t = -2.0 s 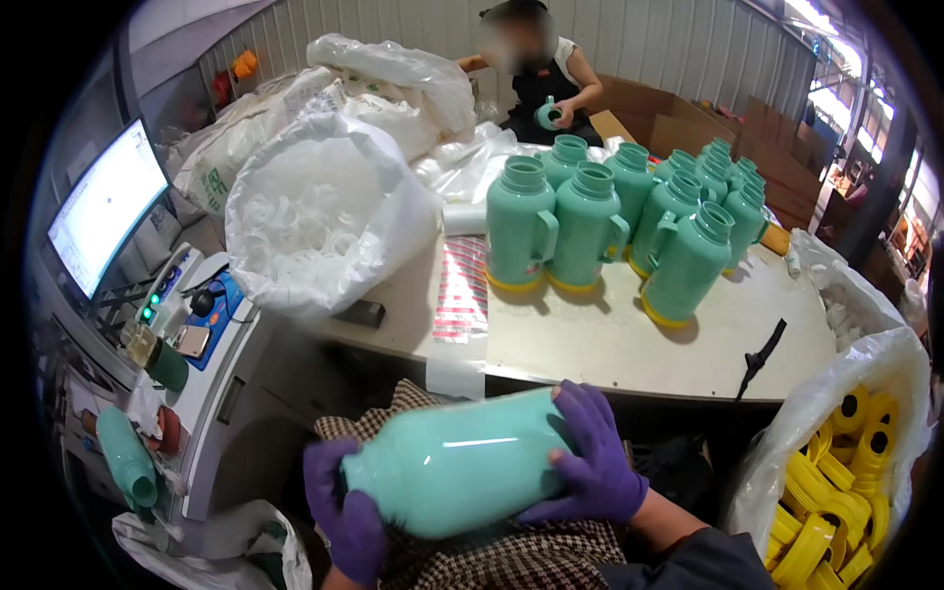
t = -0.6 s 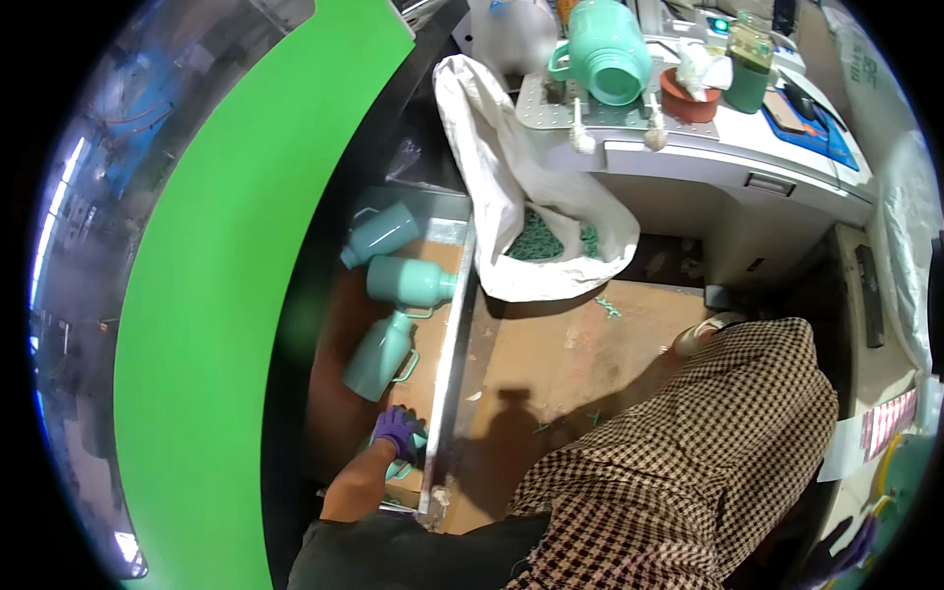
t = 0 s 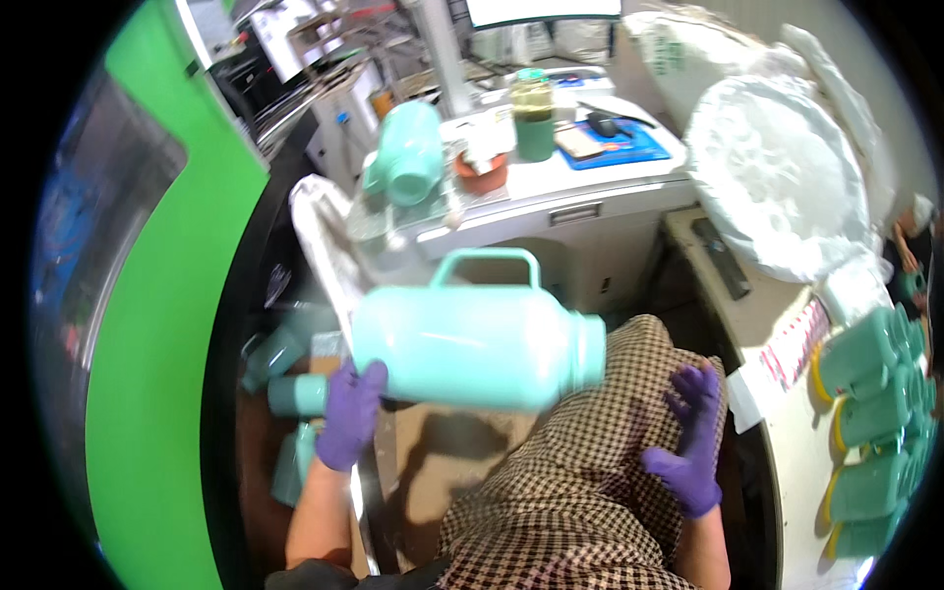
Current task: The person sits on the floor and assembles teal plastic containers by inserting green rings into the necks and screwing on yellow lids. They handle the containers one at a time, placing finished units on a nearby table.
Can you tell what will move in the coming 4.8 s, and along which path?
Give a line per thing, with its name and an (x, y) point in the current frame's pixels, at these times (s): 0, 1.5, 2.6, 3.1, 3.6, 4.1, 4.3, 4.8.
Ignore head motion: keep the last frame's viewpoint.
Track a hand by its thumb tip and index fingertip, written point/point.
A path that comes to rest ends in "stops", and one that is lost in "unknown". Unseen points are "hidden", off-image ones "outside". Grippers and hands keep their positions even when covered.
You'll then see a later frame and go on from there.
teal plastic container: (472, 344) (560, 386) (538, 387) (541, 392) (558, 385) (535, 381) (543, 383) (680, 429)
left hand: (393, 367)/(401, 356) (604, 457)/(615, 403) (555, 444)/(538, 392) (547, 440)/(525, 381) (568, 436)/(558, 365) (575, 445)/(593, 377) (581, 445)/(591, 373) (604, 518)/(632, 516)
right hand: (646, 446)/(698, 370) (626, 479)/(629, 467) (772, 212)/(769, 206) (787, 224)/(795, 211) (611, 423)/(609, 395) (582, 447)/(570, 432) (587, 461)/(571, 437) (775, 377)/(785, 369)

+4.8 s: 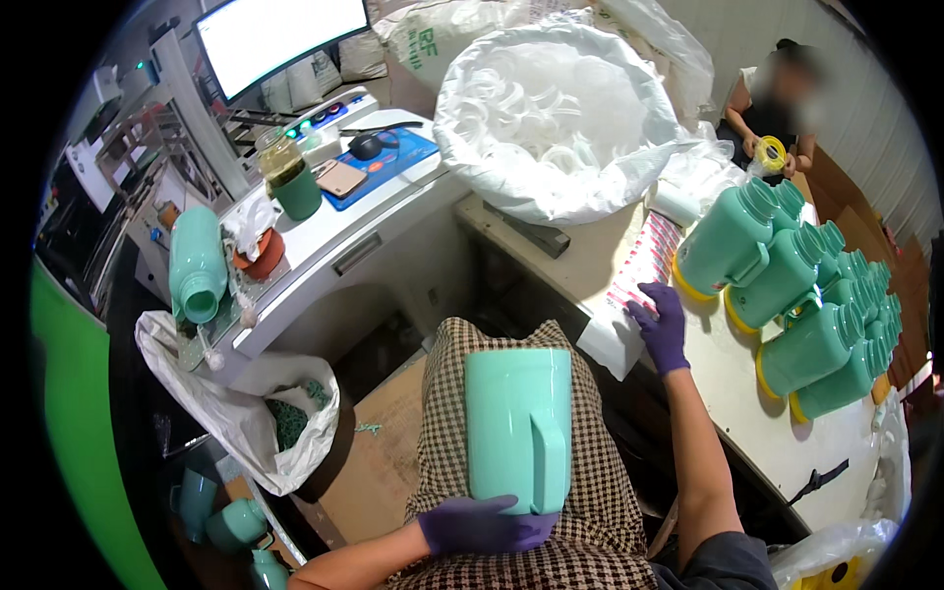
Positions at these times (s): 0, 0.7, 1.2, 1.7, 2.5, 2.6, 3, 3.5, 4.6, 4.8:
teal plastic container: (198, 263) (198, 263) (198, 263) (198, 263) (202, 342) (272, 391) (491, 512) (468, 490) (518, 370) (514, 379)
teal plastic container: (518, 432) (520, 427) (519, 427) (500, 421) (173, 469) (164, 417) (182, 281) stops
yellow screw lid: hidden hidden hidden hidden hidden hidden hidden hidden (861, 408) (682, 378)
red and white sticker: hidden (580, 363) (532, 384) (499, 349) hidden hidden hidden hidden hidden hidden
left hand: (519, 525)/(542, 513) (503, 499)/(541, 509) (503, 506)/(544, 522) (491, 522)/(493, 497) (232, 534)/(198, 539) (225, 478)/(185, 482) (230, 306)/(194, 293) (458, 518)/(434, 401) (415, 410)/(402, 369) (421, 391)/(408, 373)
right hand: (627, 308)/(634, 295) (597, 353)/(599, 351) (545, 372)/(544, 374) (588, 306)/(612, 277) (274, 369)/(253, 361) (393, 426)/(382, 406) (643, 483)/(636, 439) (471, 505)/(465, 415) (840, 437)/(867, 387) (676, 415)/(706, 345)

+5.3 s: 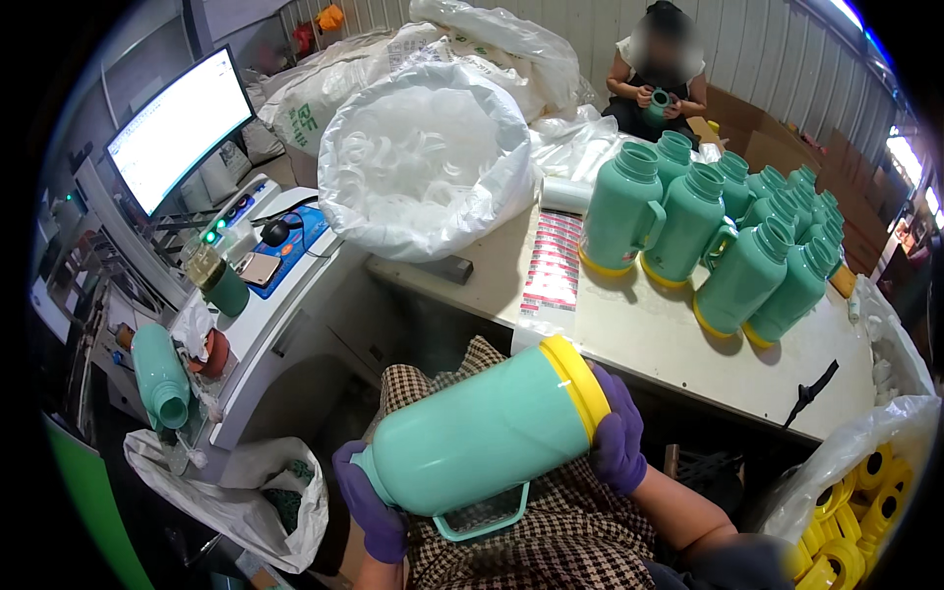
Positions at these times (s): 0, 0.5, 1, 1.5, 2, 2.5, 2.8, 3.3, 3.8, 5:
teal plastic container: (475, 435) (508, 453) (512, 430) (760, 356) (746, 280) (746, 292) stops
teal plastic container: outside outside outside outside outside outside outside (356, 499) (310, 510) (326, 521)
yellow screw lid: (577, 386) (620, 426) (634, 406) (687, 392) hidden hidden hidden hidden hidden hidden
left hand: (357, 467)/(366, 446) (358, 457)/(368, 438) (393, 444)/(387, 412) (631, 462)/(646, 400) (351, 540)/(347, 535) outside outside (386, 542)/(324, 501) (438, 502)/(378, 456) (456, 504)/(417, 463)
right hand: (606, 416)/(589, 362) (642, 368)/(601, 324) (690, 410)/(691, 322) (704, 382)/(777, 378) (748, 283)/(771, 271) unknown

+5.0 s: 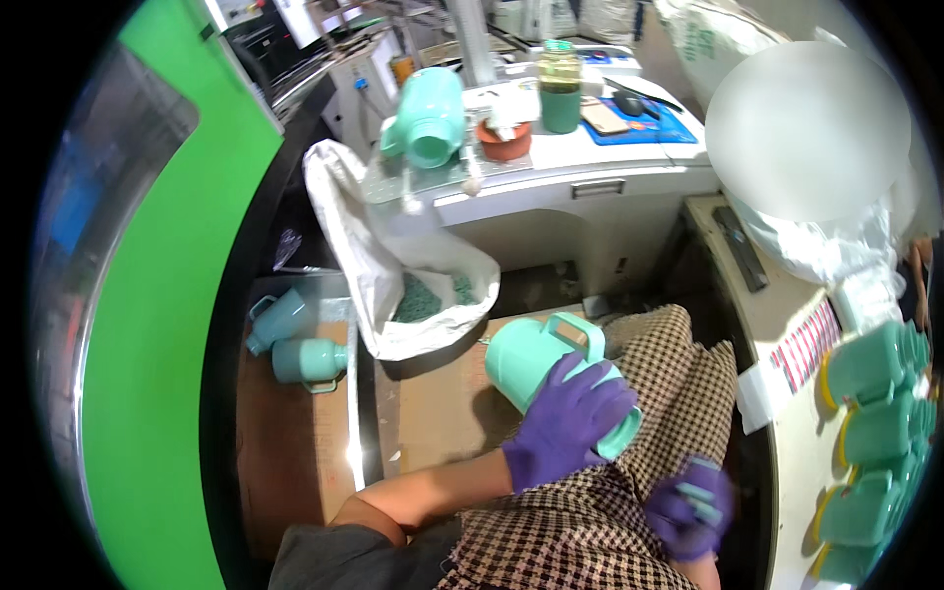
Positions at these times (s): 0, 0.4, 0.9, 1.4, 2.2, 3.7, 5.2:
teal plastic container: (553, 376) (492, 406) (623, 336) (681, 409) (684, 404) (576, 354) (302, 332)
red and white sticker: hidden hidden hidden (773, 359) (717, 374) hidden hidden
teal plastic sprue: (699, 501) (439, 299) hidden hidden hidden hidden hidden
left hand: (605, 445)/(631, 390) (536, 465)/(527, 437) (565, 464)/(589, 453) (596, 495)/(622, 507) (603, 492)/(626, 503) (583, 408)/(574, 326) (264, 405)/(270, 391)
right hand: (649, 461)/(651, 469) (509, 337)/(465, 288) (749, 400)/(758, 391) (771, 366)/(776, 368) (726, 372)/(736, 376) (635, 412)/(650, 396) (454, 165)/(433, 151)

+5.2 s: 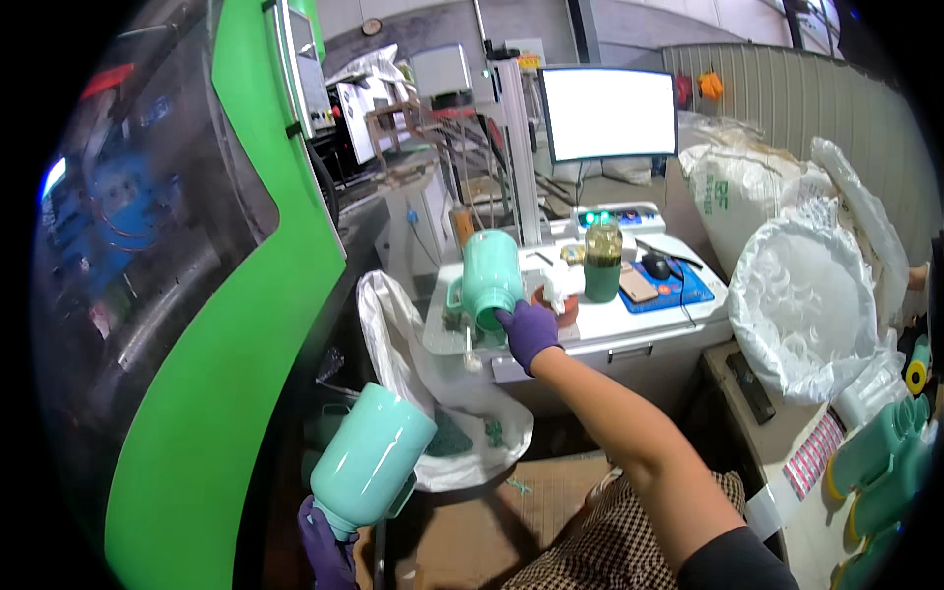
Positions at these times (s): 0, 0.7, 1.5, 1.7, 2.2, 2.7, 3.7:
teal plastic container: (490, 279) (732, 542) (713, 563) (715, 569) (675, 499) (691, 495) (743, 528)
teal plastic container: (370, 457) (497, 287) (503, 279) stops
left hand: (315, 509)/(319, 497) (512, 326)/(490, 303) (665, 443)/(665, 361) (684, 584)/(736, 533) (637, 434)/(640, 422) (620, 466)/(630, 430) (630, 506)/(637, 481)
right hand: (515, 328)/(498, 312) (806, 568)/(816, 546) outside/(719, 581) (687, 573)/(700, 541) unknown

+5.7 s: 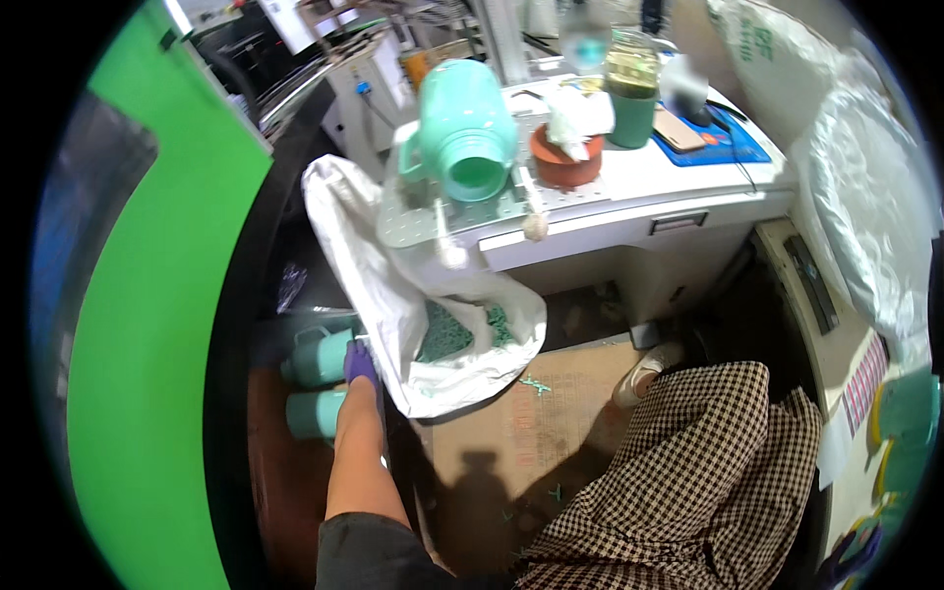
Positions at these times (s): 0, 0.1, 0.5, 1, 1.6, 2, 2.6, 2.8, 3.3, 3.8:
teal plastic container: (320, 357) (317, 355) (308, 359) (320, 377) (377, 412) (701, 466) (697, 491) (691, 487) (680, 499) (601, 513)
teal plastic sprue: hidden hidden hidden hidden hidden hidden (678, 492) (684, 503) (697, 525) (798, 543)
left hand: (365, 372)/(361, 351) (358, 367)/(351, 352) (349, 381)/(346, 368) (339, 375)/(339, 383) (372, 454)/(372, 450) (565, 486)/(573, 448) (686, 512)/(695, 443) (688, 521)/(730, 470) (696, 517)/(736, 481) (615, 515)/(598, 462)

